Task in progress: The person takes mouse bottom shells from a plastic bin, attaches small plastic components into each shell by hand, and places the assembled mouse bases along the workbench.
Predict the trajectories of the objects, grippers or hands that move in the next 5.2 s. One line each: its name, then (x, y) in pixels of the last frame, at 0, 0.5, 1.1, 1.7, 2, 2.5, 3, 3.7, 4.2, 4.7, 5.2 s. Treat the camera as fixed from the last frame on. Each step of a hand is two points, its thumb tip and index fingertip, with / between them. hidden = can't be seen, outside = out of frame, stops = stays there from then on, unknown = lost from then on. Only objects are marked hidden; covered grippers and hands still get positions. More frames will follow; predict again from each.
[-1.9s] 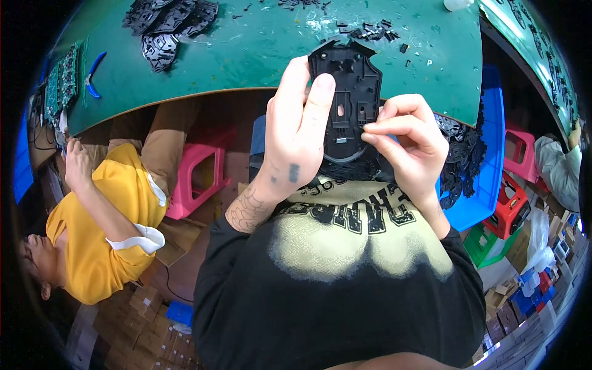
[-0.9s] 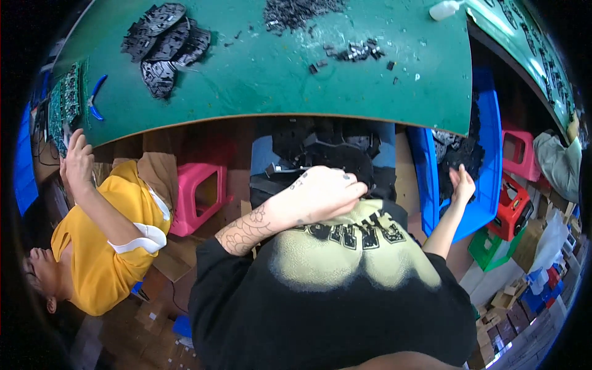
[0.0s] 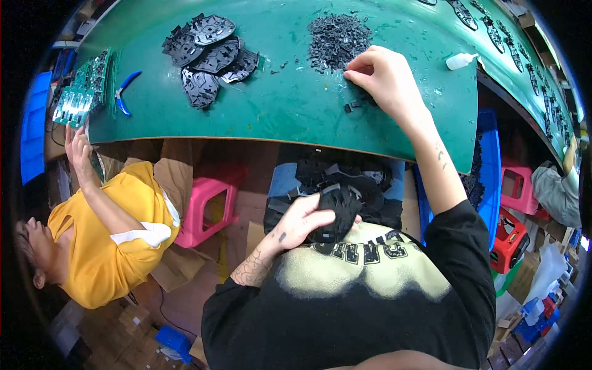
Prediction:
black mouse bottom shell: (337, 213) (327, 151) (347, 157) (362, 160) (510, 179) (466, 190) hidden hidden hidden hidden hidden
black mouse bottom shell: hidden hidden hidden hidden hidden (312, 211) (291, 194) (279, 186) (306, 148) (323, 148) (493, 150)
left hand: (331, 211)/(342, 199) (310, 139)/(322, 115) (335, 148)/(343, 128) (352, 154)/(355, 133) (306, 206)/(308, 170) (293, 210)/(299, 208) (280, 194)/(284, 181) (279, 186)/(276, 163) (306, 149)/(298, 120) (323, 151)/(317, 126) (301, 169)/(307, 137)
right hand: (348, 74)/(355, 71) (359, 176)/(361, 168) (365, 176)/(373, 153) (372, 185)/(376, 170) (492, 196)/(496, 189) (457, 196)/(456, 201) (352, 65)/(337, 53) (341, 97)/(334, 88) (348, 170)/(343, 163) (351, 170)/(355, 156) (479, 176)/(482, 159)

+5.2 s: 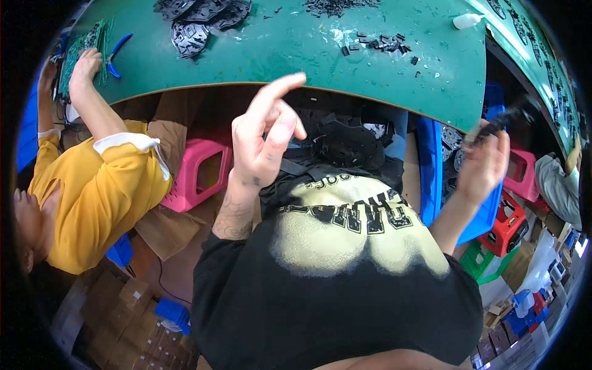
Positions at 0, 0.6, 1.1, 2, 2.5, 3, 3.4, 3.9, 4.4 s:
black mouse bottom shell: (504, 120) (468, 175) hidden hidden hidden hidden hidden hidden hidden
black mouse bottom shell: hidden (331, 163) (323, 173) (292, 82) (320, 83) (332, 95) (505, 146) hidden hidden
small black plastic component: hidden hidden hidden (334, 98) (348, 106) hidden hidden hidden hidden
left hand: (295, 113)/(303, 81) (325, 168)/(323, 152) (326, 163)/(333, 137) (277, 70)/(265, 44) (311, 69)/(298, 40) (333, 85)/(312, 49) (343, 154)/(362, 131) (334, 157)/(359, 144) (310, 190)/(331, 174)
right hand: (489, 145)/(492, 129) (459, 182)/(457, 187) (306, 18)/(301, 12) (351, 95)/(344, 85) (355, 114)/(353, 101) (352, 118)/(350, 91) (494, 157)/(492, 149) (473, 140)/(471, 147) (340, 12)/(338, 8)

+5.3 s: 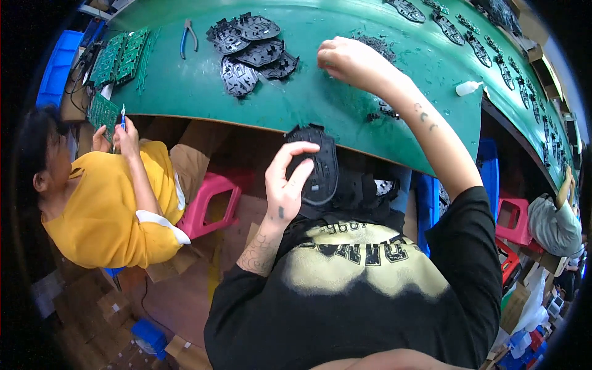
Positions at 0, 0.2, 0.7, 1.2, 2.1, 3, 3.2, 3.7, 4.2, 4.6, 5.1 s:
black mouse bottom shell: (314, 166) (314, 148) (352, 140) (367, 147) (484, 187) hidden hidden hidden hidden hidden hidden
black mouse bottom shell: hidden hidden hidden hidden hidden (339, 186) (329, 185) (355, 143) (369, 150) (375, 153) (368, 157)
left hand: (309, 163)/(313, 150) (307, 145)/(310, 132) (345, 138)/(351, 125) (363, 144)/(368, 135) (322, 195)/(349, 183) (328, 173)/(332, 161) (322, 172)/(328, 160) (346, 126)/(351, 109) (365, 129)/(370, 114) (373, 133)/(377, 118) (374, 137)/(373, 120)
right hand: (328, 67)/(328, 63) (350, 94)/(342, 88) (387, 159)/(386, 151) (384, 168)/(384, 160) (480, 194)/(479, 194) (429, 84)/(426, 75) (399, 68)/(397, 63) (408, 131)/(399, 123) (391, 173)/(392, 163) (394, 176)/(396, 167) (388, 174)/(388, 151)

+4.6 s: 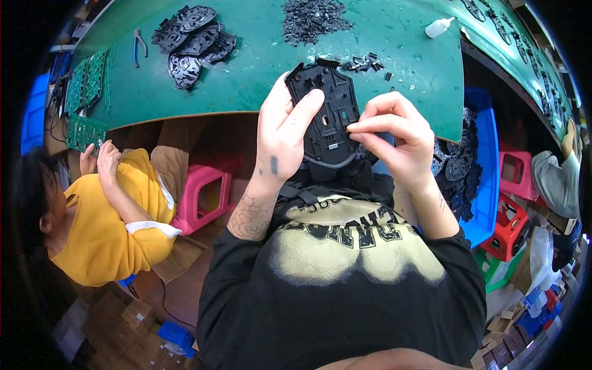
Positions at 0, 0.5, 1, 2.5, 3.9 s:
black mouse bottom shell: (326, 114) (321, 120) (493, 138) hidden hidden
black mouse bottom shell: hidden hidden (334, 155) (324, 171) (332, 113)
left hand: (315, 91)/(322, 74) (321, 96)/(320, 78) (298, 147)/(311, 133) (324, 167)/(324, 144) (323, 104)/(331, 87)
right hand: (356, 137)/(355, 126) (350, 135)/(349, 110) (482, 157)/(485, 150) (355, 32)/(357, 27) (411, 53)/(405, 46)

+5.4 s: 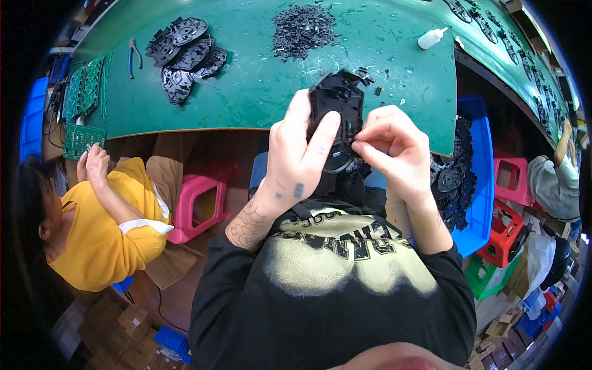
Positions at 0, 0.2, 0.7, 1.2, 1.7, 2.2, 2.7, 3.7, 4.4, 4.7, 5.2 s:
black mouse bottom shell: (337, 122) (342, 121) (488, 151) (462, 127) hidden hidden hidden hidden hidden hidden hidden
black mouse bottom shell: hidden hidden (319, 172) (316, 173) (313, 173) (325, 143) (345, 130) (413, 138) (457, 172) hidden hidden
black mouse bottom shell: hidden hidden hidden hidden hidden hidden hidden hidden hidden (311, 167) (295, 167)
small black plastic component: hidden hidden hidden hidden (389, 72) (377, 109) (358, 161) hidden hidden hidden hidden
left hand: (334, 117)/(331, 101) (341, 120)/(335, 98) (308, 163)/(305, 146) (333, 171)/(323, 134) (305, 169)/(302, 146) (309, 159)/(313, 141) (331, 140)/(350, 143) (339, 185)/(337, 157) (315, 166)/(307, 147) (304, 162)/(302, 151) (281, 152)/(285, 139)
right hand: (358, 149)/(361, 125) (356, 147)/(361, 109) (479, 163)/(481, 159) (469, 129)/(468, 128) (399, 78)/(401, 71) (408, 93)/(408, 86) (363, 168)/(367, 157) (420, 170)/(430, 156) (473, 157)/(475, 165) (435, 79)/(432, 70) (361, 50)/(357, 47)

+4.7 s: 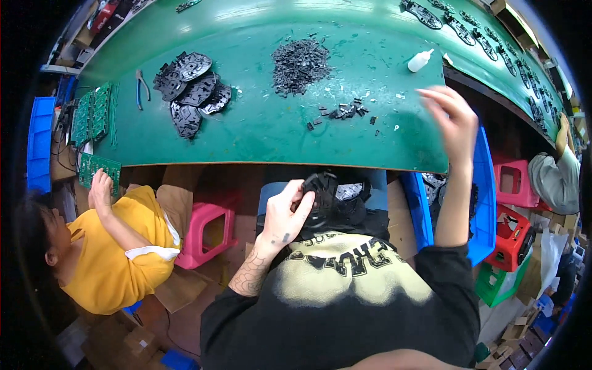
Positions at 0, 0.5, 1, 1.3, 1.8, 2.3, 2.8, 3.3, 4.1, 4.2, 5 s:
black mouse bottom shell: (317, 199) (303, 201) (320, 177) (325, 172) (329, 173) (332, 172) (330, 171) (268, 98) (255, 148) (261, 147) (286, 143)
left hand: (310, 195)/(309, 184) (289, 188)/(292, 175) (304, 162)/(309, 154) (308, 157)/(315, 147) (313, 159)/(316, 146) (317, 162)/(316, 149) (317, 160)/(314, 147) (268, 105)/(251, 94) (238, 145)/(237, 132) (243, 140)/(244, 124) (272, 133)/(269, 114)
right hand: (430, 104)/(427, 95) (359, 81)/(355, 79) (399, 114)/(393, 107) (372, 179)/(367, 171) (355, 195)/(353, 187) (351, 193)/(352, 187) (355, 187)/(359, 177) (376, 155)/(374, 148) (299, 134)/(299, 125) (298, 152)/(297, 143) (310, 158)/(313, 141)

